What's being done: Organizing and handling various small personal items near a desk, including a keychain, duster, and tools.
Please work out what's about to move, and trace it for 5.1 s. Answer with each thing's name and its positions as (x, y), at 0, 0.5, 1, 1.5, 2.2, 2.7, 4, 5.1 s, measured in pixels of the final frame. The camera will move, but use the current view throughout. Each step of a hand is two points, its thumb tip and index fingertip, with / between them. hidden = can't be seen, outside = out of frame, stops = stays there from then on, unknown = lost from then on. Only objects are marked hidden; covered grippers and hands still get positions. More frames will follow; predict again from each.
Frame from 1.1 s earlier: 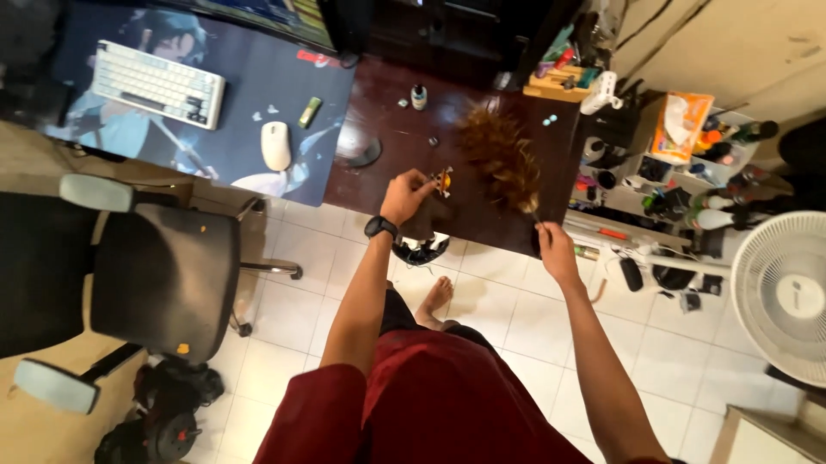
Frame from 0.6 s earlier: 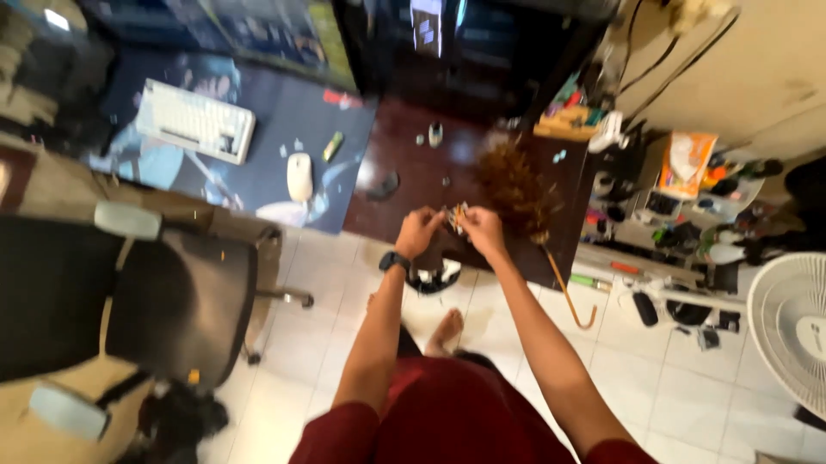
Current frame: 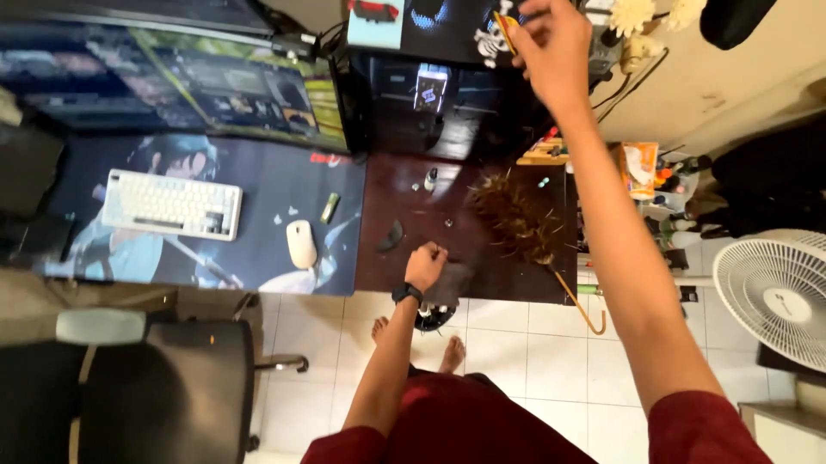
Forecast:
straw-hat skull keychain: (498, 37) hidden hidden hidden hidden hidden (472, 8) (472, 8)
gray cleaning cloth: (448, 280) (431, 281) (389, 279) (354, 252) (355, 230) stops
small dark round cap: (448, 222) (448, 222) (446, 214) (463, 217) hidden hidden hidden (405, 33)
small dark round metal piece: (416, 187) (416, 187) (416, 187) (416, 187) (416, 187) (416, 187) (380, 8) (387, 34)
left hand: (445, 251)/(440, 254) (431, 258)/(429, 251) (384, 249)/(390, 258) (334, 232)/(342, 232) (460, 251)/(461, 249) (418, 257)/(421, 258) (367, 244)/(373, 245) (363, 247)/(370, 247)
right hand: (516, 31)/(529, 15) (482, 209)/(484, 208) (441, 217)/(452, 212) (467, 219)/(469, 214) (491, 219)/(488, 216) (475, 198)/(481, 192) (401, 22)/(402, 2) (401, 49)/(398, 27)

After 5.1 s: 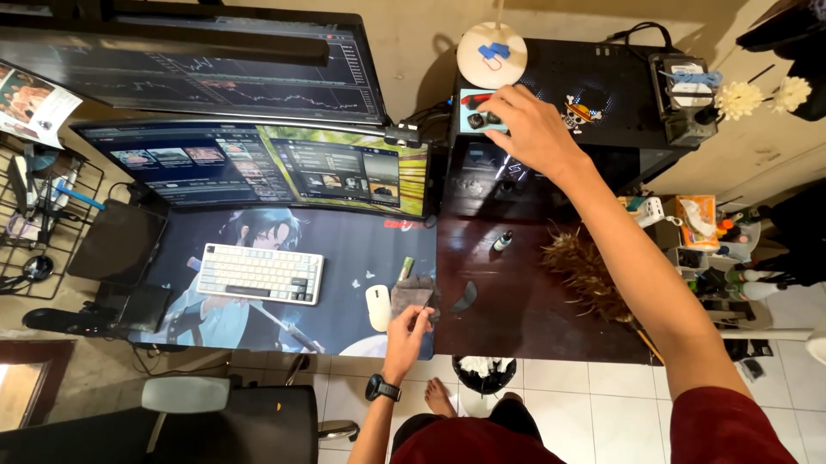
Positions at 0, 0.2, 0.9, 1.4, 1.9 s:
right hand: (487, 132)/(486, 113) (479, 128)/(480, 116) (496, 125)/(494, 109) (501, 114)/(501, 104) (503, 117)/(499, 103)

